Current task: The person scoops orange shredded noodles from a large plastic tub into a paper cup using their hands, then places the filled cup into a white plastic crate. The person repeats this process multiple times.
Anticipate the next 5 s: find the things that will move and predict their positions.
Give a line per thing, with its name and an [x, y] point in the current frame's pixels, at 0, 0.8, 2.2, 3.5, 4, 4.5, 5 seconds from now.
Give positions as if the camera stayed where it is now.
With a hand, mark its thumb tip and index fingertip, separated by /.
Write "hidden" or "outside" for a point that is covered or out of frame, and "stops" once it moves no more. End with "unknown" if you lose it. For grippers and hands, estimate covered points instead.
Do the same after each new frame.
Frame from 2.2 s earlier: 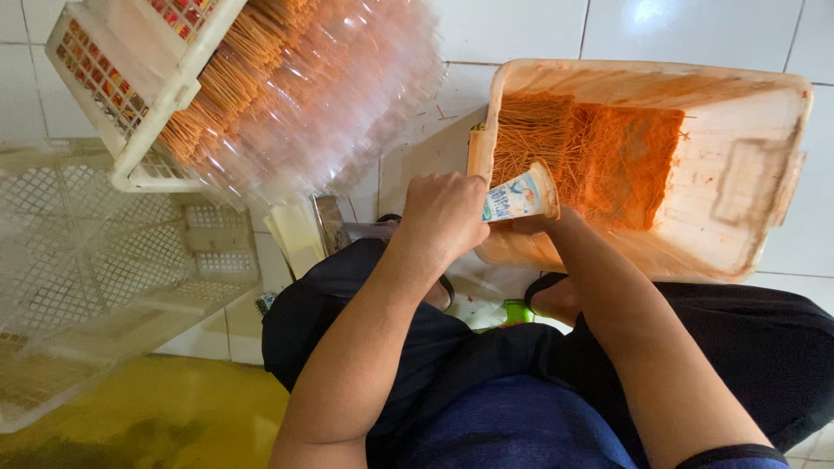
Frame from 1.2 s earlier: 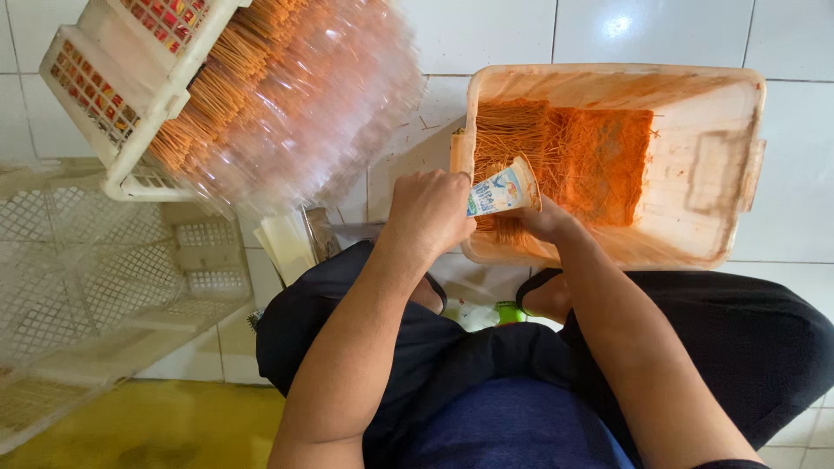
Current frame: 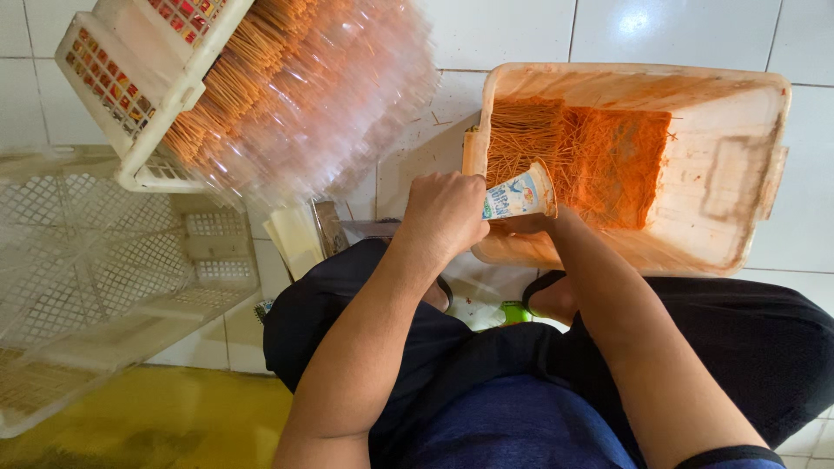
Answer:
printed paper cup funnel: [519, 194] [512, 182] [585, 174] [498, 169] [458, 190] [283, 240] [214, 290]
bunch of orange noodle sticks: hidden [558, 174] [613, 198] [343, 193] hidden hidden hidden
clear plastic bag: hidden hidden [613, 198] [343, 193] hidden hidden hidden
left hand: [469, 217]/[468, 209] [470, 212]/[466, 198] [658, 235]/[648, 195] [379, 215]/[376, 196] [289, 135]/[269, 121] [257, 205]/[214, 208] [303, 250]/[303, 247]
right hand: [505, 220]/[498, 208] [557, 180]/[544, 164] [583, 181]/[587, 151] [488, 199]/[489, 145] [445, 222]/[442, 163] [262, 267]/[242, 194] [214, 310]/[173, 269]

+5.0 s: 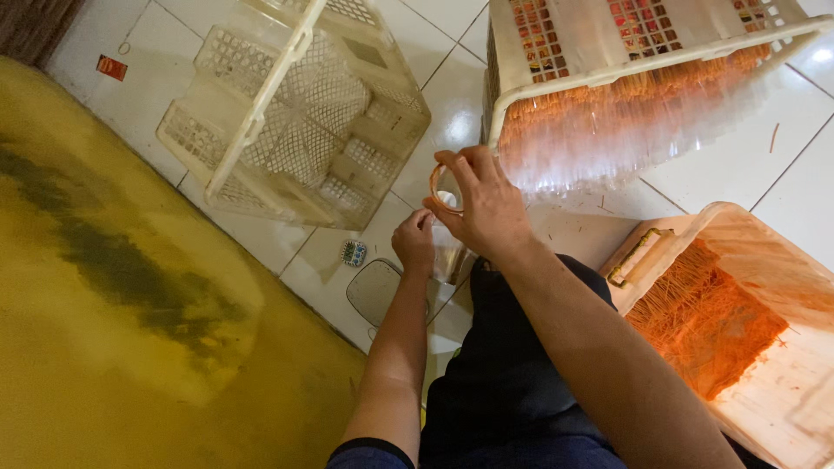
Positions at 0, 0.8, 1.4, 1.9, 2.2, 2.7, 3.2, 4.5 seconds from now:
printed paper cup funnel: [448, 190] outside [812, 311] [805, 311] [808, 311] [795, 312] [775, 310] [777, 309]
clear plastic bag: hidden [610, 283] [645, 256] [670, 236] [684, 226] [672, 226] hidden hidden
left hand: [430, 216]/[428, 214] [665, 246]/[645, 250] [770, 317]/[776, 298] [754, 304]/[775, 280] [754, 301]/[778, 279] [740, 299]/[760, 279] [725, 297]/[738, 281] [728, 297]/[744, 279]
right hand: [427, 204]/[440, 154] [828, 262]/outside [783, 297]/[795, 276] [680, 305]/[682, 295] [705, 308]/[707, 296] [723, 293]/[722, 279] [736, 287]/[732, 273] [586, 313]/[585, 302]

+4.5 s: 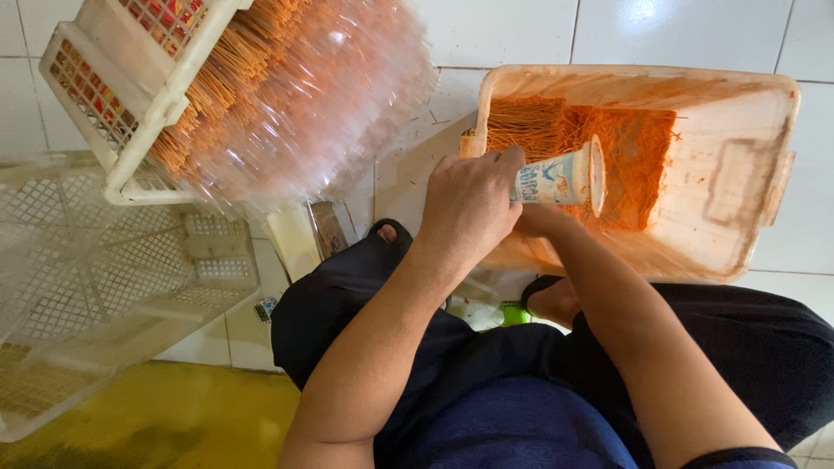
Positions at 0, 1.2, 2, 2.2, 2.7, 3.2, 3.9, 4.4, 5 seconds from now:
printed paper cup funnel: [560, 179] [558, 180] [561, 172] [557, 167] [557, 229] [597, 229] [699, 99] outside [610, 182]
bunch of orange noodle sticks: hidden hidden [526, 215] [531, 216] [647, 185] [600, 228] [611, 263] [603, 260] [608, 243]
clear plastic bag: hidden hidden hidden hidden hidden hidden [606, 274] [600, 266] [610, 239]
left hand: [515, 193]/[510, 172] [511, 195]/[506, 177] [515, 190]/[514, 164] [508, 190]/[504, 167] [536, 271]/[527, 249] [593, 264]/[594, 220] [633, 297]/[621, 250] [647, 277]/[623, 254] [641, 300]/[622, 185]
right hand: [498, 215]/[494, 202] [495, 191]/[492, 176] [523, 180]/[515, 170] [523, 197]/[513, 185] [657, 162]/[652, 149] [690, 280]/[668, 191] [605, 246]/[614, 176] outside [530, 267]/[539, 177]

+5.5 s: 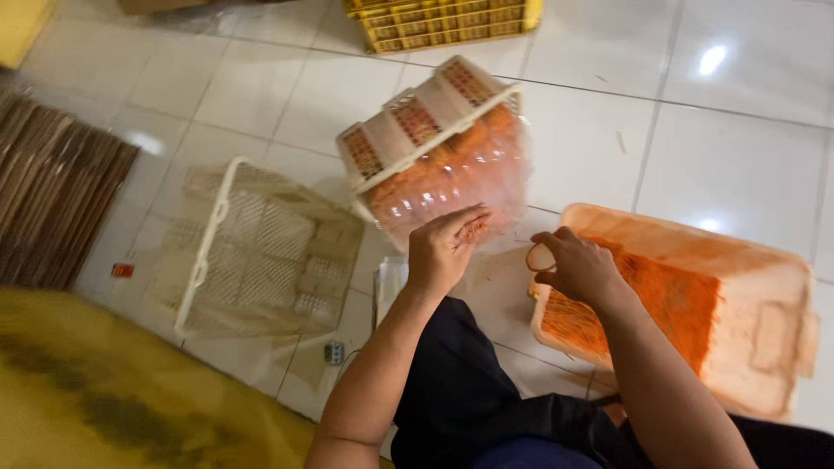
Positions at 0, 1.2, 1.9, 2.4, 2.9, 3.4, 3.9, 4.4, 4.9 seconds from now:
printed paper cup funnel: [542, 258] [393, 258] [325, 260] [591, 213] [697, 261] [690, 272] [592, 209] [604, 203] [597, 203]
clear plastic bag: hidden hidden hidden [521, 266] [630, 286] [629, 293] hidden hidden hidden
left hand: [486, 225]/[485, 213] [383, 281]/[366, 281] [331, 281]/[336, 279] [521, 243]/[518, 256] [631, 258]/[617, 268] [658, 308]/[633, 282] [605, 248]/[595, 236] [599, 222]/[584, 214] [588, 225]/[572, 217]
right hand: [537, 281]/[535, 240] [382, 280]/[381, 239] [334, 263]/[325, 230] [578, 215]/[594, 179] [684, 258]/[690, 230] [684, 274]/[693, 238] [626, 235]/[636, 220] [564, 249]/[563, 230] [569, 248]/[560, 231]

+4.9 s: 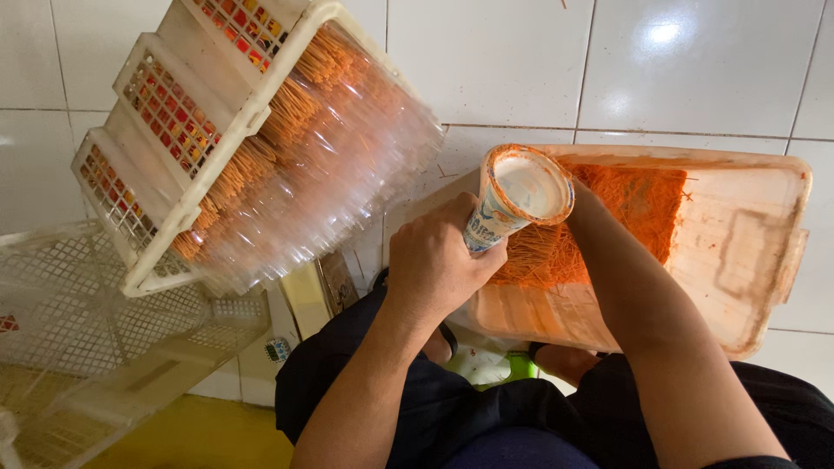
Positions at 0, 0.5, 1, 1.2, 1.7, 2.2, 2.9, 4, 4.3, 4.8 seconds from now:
printed paper cup funnel: [517, 195] [519, 199] [530, 209] [540, 217] [548, 239] [555, 245] [516, 255] [633, 310] [679, 283] [556, 277]
bunch of orange noodle sticks: hidden hidden hidden hidden hidden hidden [621, 253] [598, 339] [589, 370] [603, 308]
clear plastic bag: hidden hidden hidden hidden hidden hidden hidden hidden [589, 370] [603, 308]
left hand: [505, 234]/[482, 223] [498, 238]/[479, 223] [508, 248]/[488, 230] [508, 257]/[486, 240] [510, 277]/[491, 255] [517, 280]/[497, 262] [495, 288]/[477, 276] [656, 409]/[638, 353] [616, 385]/[594, 342] [639, 380]/[640, 348]
right hand: [505, 188]/[491, 165] [505, 193]/[488, 173] [517, 272]/[498, 259] [494, 279]/[480, 262] [488, 281]/[478, 265] [504, 262]/[496, 255] [618, 243]/[611, 224] [539, 271]/[542, 244] outside [552, 286]/[569, 237]

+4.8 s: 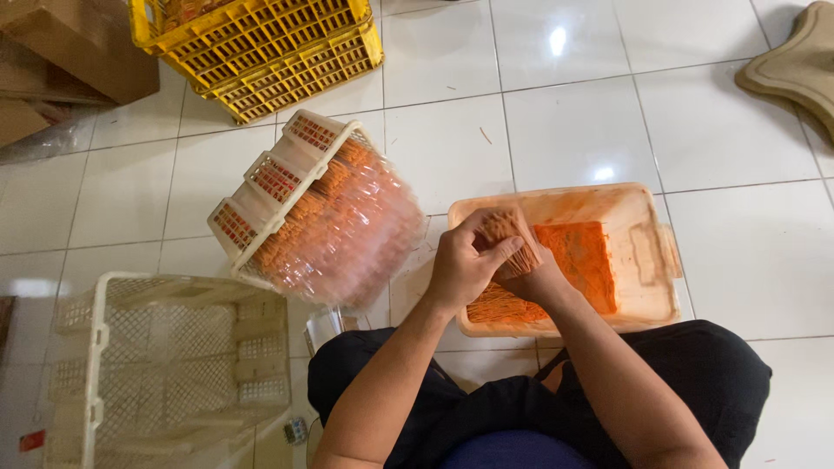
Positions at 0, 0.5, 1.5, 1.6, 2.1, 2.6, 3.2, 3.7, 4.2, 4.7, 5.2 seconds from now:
printed paper cup funnel: [479, 227] [432, 245] [303, 284] [269, 308] [266, 340] [255, 320] [530, 178] [561, 228] [481, 215] [482, 217] [476, 222]
bunch of orange noodle sticks: [511, 241] [347, 203] hidden hidden hidden hidden hidden hidden hidden hidden hidden
clear plastic bag: [511, 241] [347, 203] hidden hidden hidden hidden hidden hidden hidden hidden hidden
clear plastic bag: hidden hidden hidden hidden hidden [284, 362] [461, 255] [513, 267] hidden hidden hidden
left hand: [514, 238]/[512, 223] [348, 208]/[361, 201] [254, 282]/[246, 283] [273, 320]/[268, 325] [327, 348]/[327, 349] [270, 344]/[268, 344] [459, 233]/[460, 242] [523, 256]/[511, 249] [477, 236]/[465, 229] [470, 236]/[459, 222] [464, 245]/[452, 230]
right hand: [494, 261]/[495, 224] [424, 269]/[417, 231] [294, 301]/[285, 264] [265, 329]/[253, 293] [265, 358]/[252, 331] [265, 321]/[243, 295] [518, 178]/[547, 152] [551, 228]/[548, 202] [509, 227]/[511, 211] [487, 266]/[485, 254] [487, 262]/[485, 250]

